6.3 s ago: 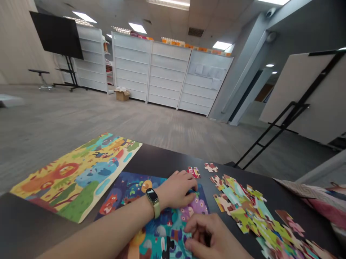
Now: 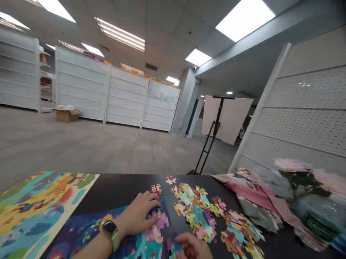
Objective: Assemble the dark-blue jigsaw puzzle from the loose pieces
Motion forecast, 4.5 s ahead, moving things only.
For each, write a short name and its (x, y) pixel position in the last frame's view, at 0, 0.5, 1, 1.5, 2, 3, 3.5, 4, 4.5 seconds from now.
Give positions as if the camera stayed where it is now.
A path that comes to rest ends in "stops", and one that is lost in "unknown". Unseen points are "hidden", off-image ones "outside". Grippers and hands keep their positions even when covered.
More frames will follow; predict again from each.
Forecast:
purple jigsaw piece: (208, 215) (208, 215) (208, 215) (211, 217) (180, 240) (169, 237) (169, 240) stops
lime-green jigsaw piece: hidden hidden hidden hidden hidden outside outside outside (210, 228)

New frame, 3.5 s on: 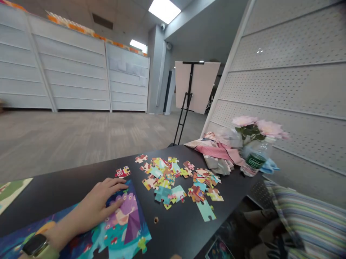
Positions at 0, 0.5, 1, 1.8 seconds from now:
lime-green jigsaw piece: (142, 245) (141, 249) (179, 190) (169, 191)

